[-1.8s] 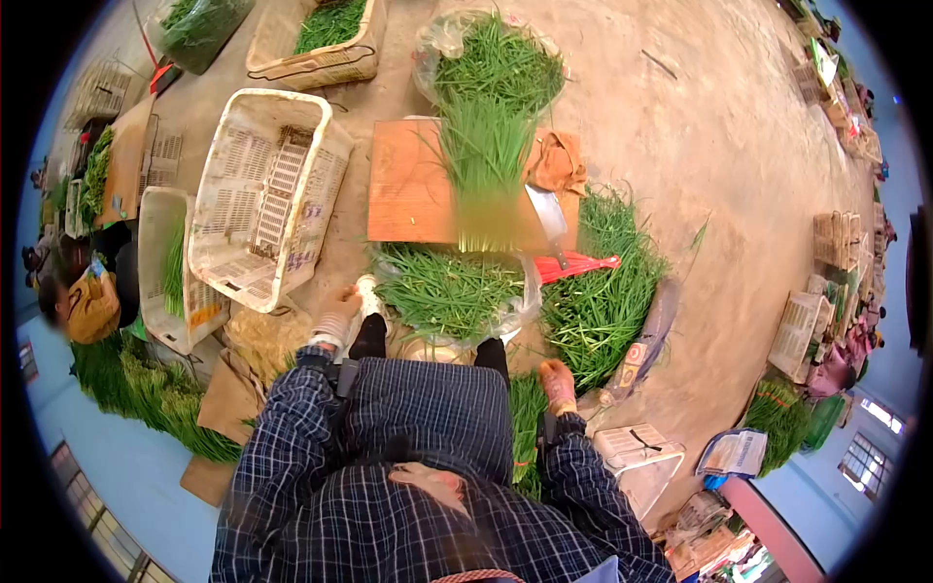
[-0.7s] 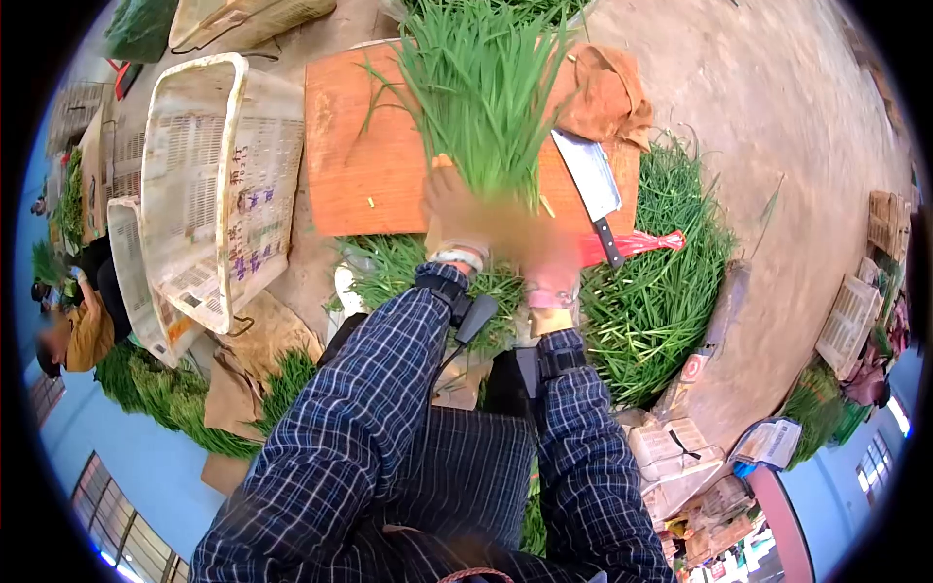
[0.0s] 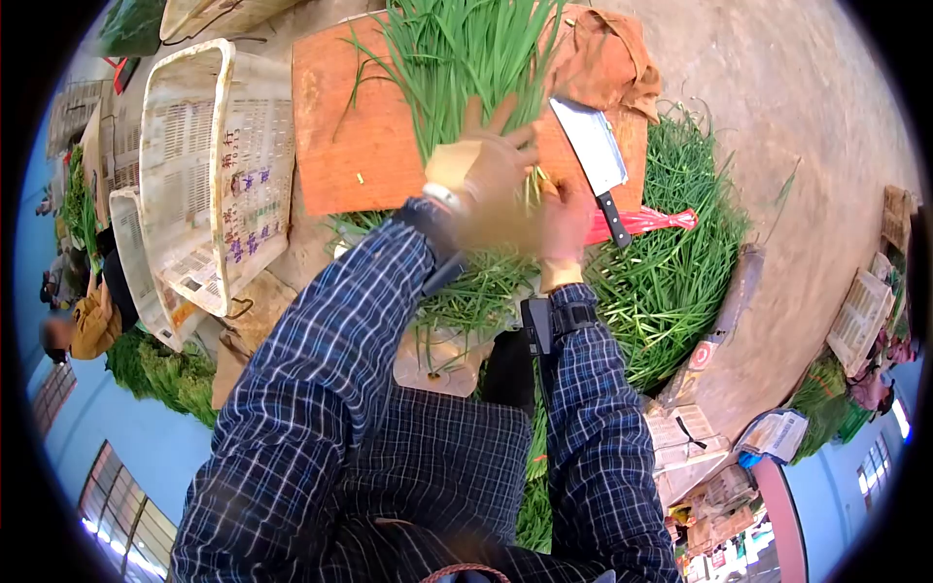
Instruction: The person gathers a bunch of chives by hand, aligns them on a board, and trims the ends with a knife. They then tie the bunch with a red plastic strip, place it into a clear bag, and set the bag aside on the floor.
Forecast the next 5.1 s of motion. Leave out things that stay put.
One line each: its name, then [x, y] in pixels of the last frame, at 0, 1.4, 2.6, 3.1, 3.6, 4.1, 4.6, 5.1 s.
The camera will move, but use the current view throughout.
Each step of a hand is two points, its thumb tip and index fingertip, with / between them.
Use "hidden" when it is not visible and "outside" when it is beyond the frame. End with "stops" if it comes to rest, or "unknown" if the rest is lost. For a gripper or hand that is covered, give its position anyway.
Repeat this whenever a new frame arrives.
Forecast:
bunch of green chives: [478, 87] [467, 96] [468, 98] [467, 99] [465, 100] [457, 98] [463, 102] [464, 103]
left hand: [522, 166]/[540, 147] [493, 167]/[475, 154] [491, 169]/[473, 159] [494, 171]/[474, 160] [496, 174]/[475, 163] [518, 168]/[493, 179] [494, 164]/[472, 179] [465, 162]/[443, 137]
right hand: [549, 184]/[558, 184] [480, 196]/[490, 190] [488, 284]/[487, 275] [488, 225]/[501, 217] [518, 176]/[535, 165] [515, 203]/[515, 194] [514, 235]/[523, 221] [508, 198]/[522, 178]

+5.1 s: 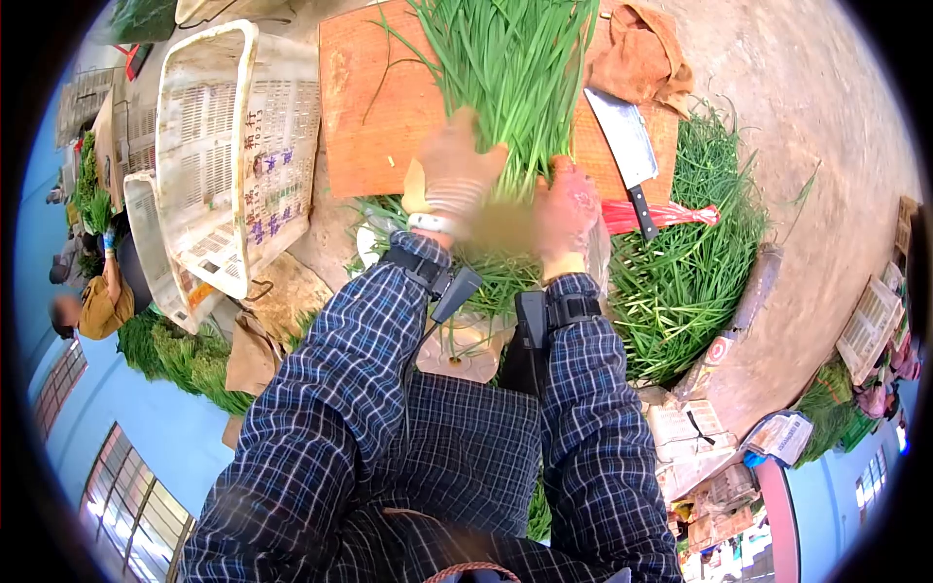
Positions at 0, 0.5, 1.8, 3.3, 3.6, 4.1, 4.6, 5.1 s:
bunch of green chives: [512, 87] [515, 76] [515, 84] [503, 86] [506, 86] [506, 86] [505, 88] [498, 65]
left hand: [506, 145]/[483, 119] [536, 132]/[556, 116] [490, 162]/[519, 119] [473, 159]/[442, 107] [485, 150]/[445, 100] [477, 152]/[442, 101] [476, 151]/[444, 101] [481, 139]/[438, 126]
right hand: [544, 182]/[558, 163] [559, 182]/[560, 176] [496, 205]/[504, 196] [495, 183]/[503, 187] [484, 193]/[493, 185] [484, 186]/[492, 182] [475, 245]/[484, 254] [537, 144]/[582, 130]

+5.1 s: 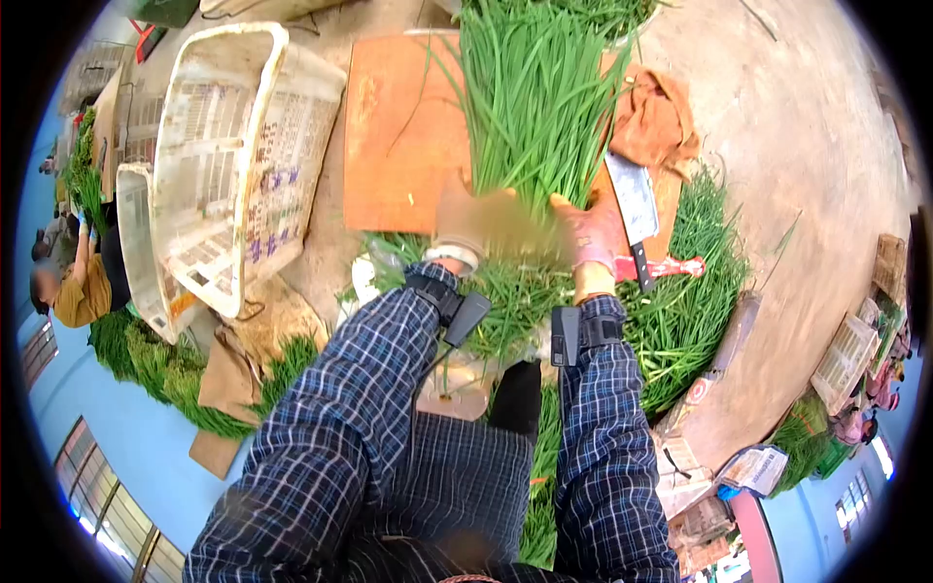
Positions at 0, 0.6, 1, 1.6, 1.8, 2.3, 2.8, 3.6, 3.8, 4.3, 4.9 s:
bunch of green chives: [535, 124] [516, 129] [511, 120] [504, 99] [514, 86] [510, 114] [508, 122] [506, 124] [505, 120] [508, 125] [508, 117]
left hand: [516, 195]/[470, 174] [486, 161]/[500, 185] [495, 188]/[489, 160] [483, 189]/[466, 150] [504, 176]/[486, 144] [480, 153]/[485, 161] [498, 183]/[443, 150] [487, 185]/[453, 154] [489, 185]/[438, 149] [492, 170]/[461, 110] [526, 185]/[542, 167]
right hand: [561, 204]/[600, 193] [500, 200]/[495, 203] [508, 203]/[504, 176] [507, 199]/[519, 180] [496, 183]/[510, 164] [502, 163]/[505, 182] [530, 255]/[545, 241] [483, 245]/[484, 245] [508, 258]/[518, 257] [528, 223]/[539, 214] [516, 307]/[506, 297]

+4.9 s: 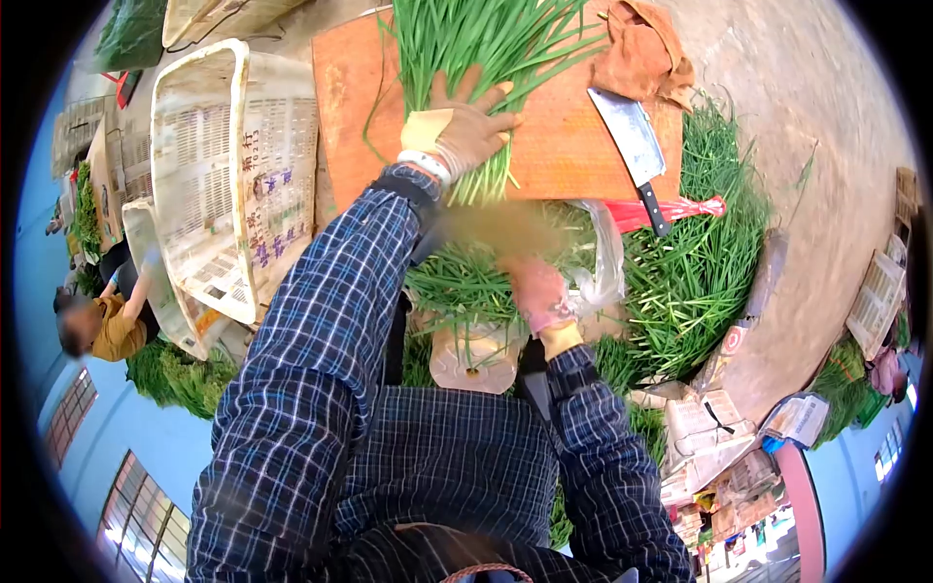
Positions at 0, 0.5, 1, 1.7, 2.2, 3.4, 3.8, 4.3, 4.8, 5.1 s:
bunch of green chives: [469, 70] [468, 74] [467, 89] [464, 77] [462, 86] [438, 56] [458, 48] [398, 58] stops
left hand: [501, 136]/[515, 114] [507, 151]/[512, 114] [394, 106]/[378, 77] [468, 136]/[420, 84] [412, 138]/[393, 132] [421, 111]/[428, 123] [432, 119]/[404, 116] [461, 238]/[477, 203] [413, 387]/[424, 301] [284, 432]/[308, 341]
right hand: [514, 268]/[503, 258] [504, 206]/[507, 201] [490, 196]/[496, 184] [443, 246]/[453, 237] [510, 188]/[536, 179] [428, 134]/[473, 122] [459, 163]/[519, 132] [627, 294]/[555, 249] [554, 469]/[472, 401] [364, 495]/[359, 450]

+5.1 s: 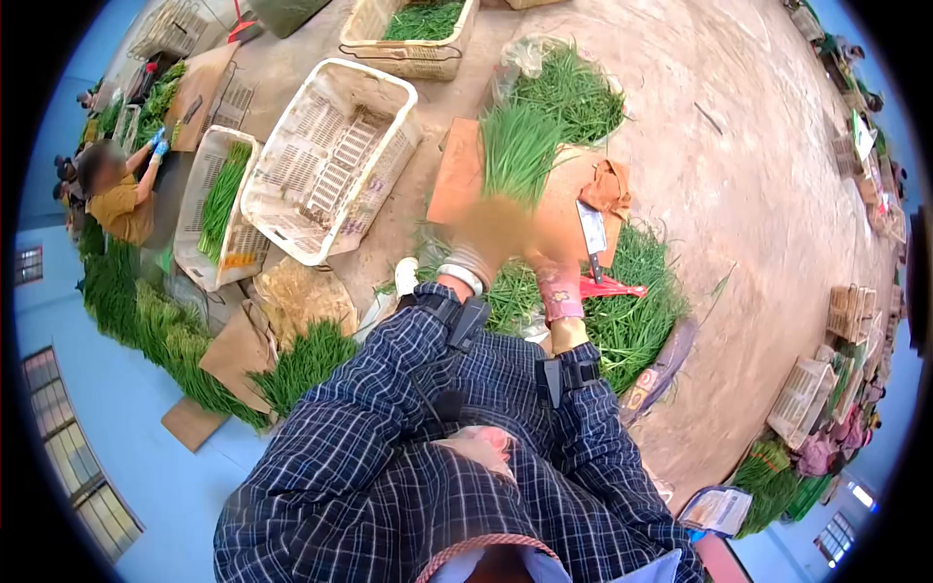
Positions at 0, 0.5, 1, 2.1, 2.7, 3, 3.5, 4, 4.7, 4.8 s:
left hand: [518, 222]/[523, 210] [506, 203]/[504, 188] [493, 208]/[494, 195] [485, 230]/[502, 218] [513, 214]/[529, 211] [557, 236]/[567, 221] [439, 210]/[470, 185] [444, 235]/[485, 207] [391, 303]/[463, 225] [376, 272]/[445, 211]
right hand: [525, 257]/[529, 241] [498, 264]/[500, 254] [480, 265]/[482, 257] [479, 265]/[487, 234] [526, 227]/[516, 224] [554, 192]/[553, 191] [504, 235]/[507, 220] [501, 238]/[494, 225] [465, 226]/[470, 199] [475, 224]/[479, 197]

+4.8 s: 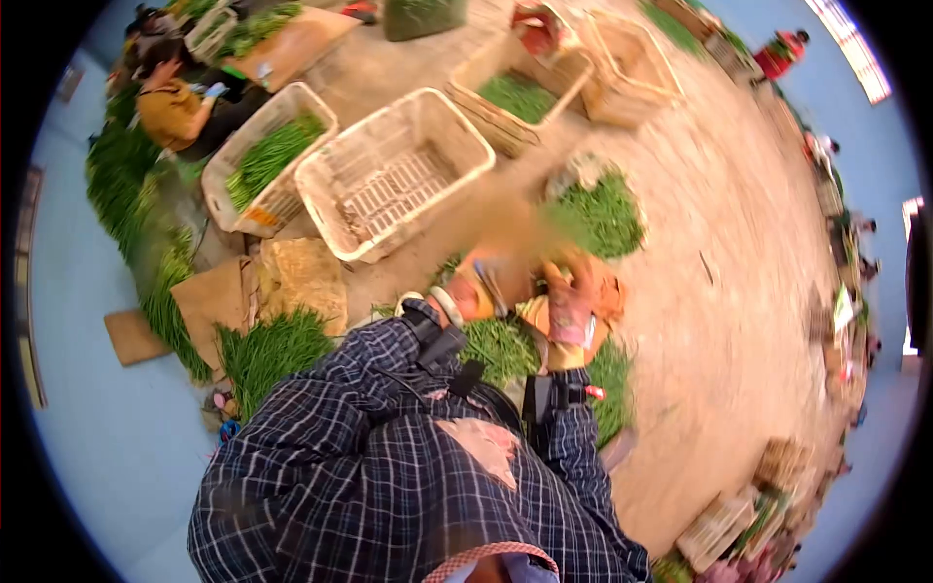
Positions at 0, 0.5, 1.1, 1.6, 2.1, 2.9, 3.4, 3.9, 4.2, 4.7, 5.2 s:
left hand: [509, 259]/[557, 245] [505, 266]/[522, 261] [515, 274]/[540, 271] [509, 266]/[534, 264] [476, 219]/[508, 217] [527, 252]/[521, 247] [504, 250]/[489, 249] [515, 274]/[514, 263] [513, 268]/[509, 255] [509, 273]/[503, 260] [510, 239]/[492, 237]
right hand: [548, 268]/[558, 251] [576, 268]/[584, 264] [557, 266]/[559, 258] [589, 262]/[592, 255] [580, 269]/[577, 261] [535, 275]/[539, 241] [515, 289]/[518, 256] [523, 294]/[534, 266] [521, 297]/[523, 270] [542, 296]/[522, 271] [538, 302]/[514, 284]

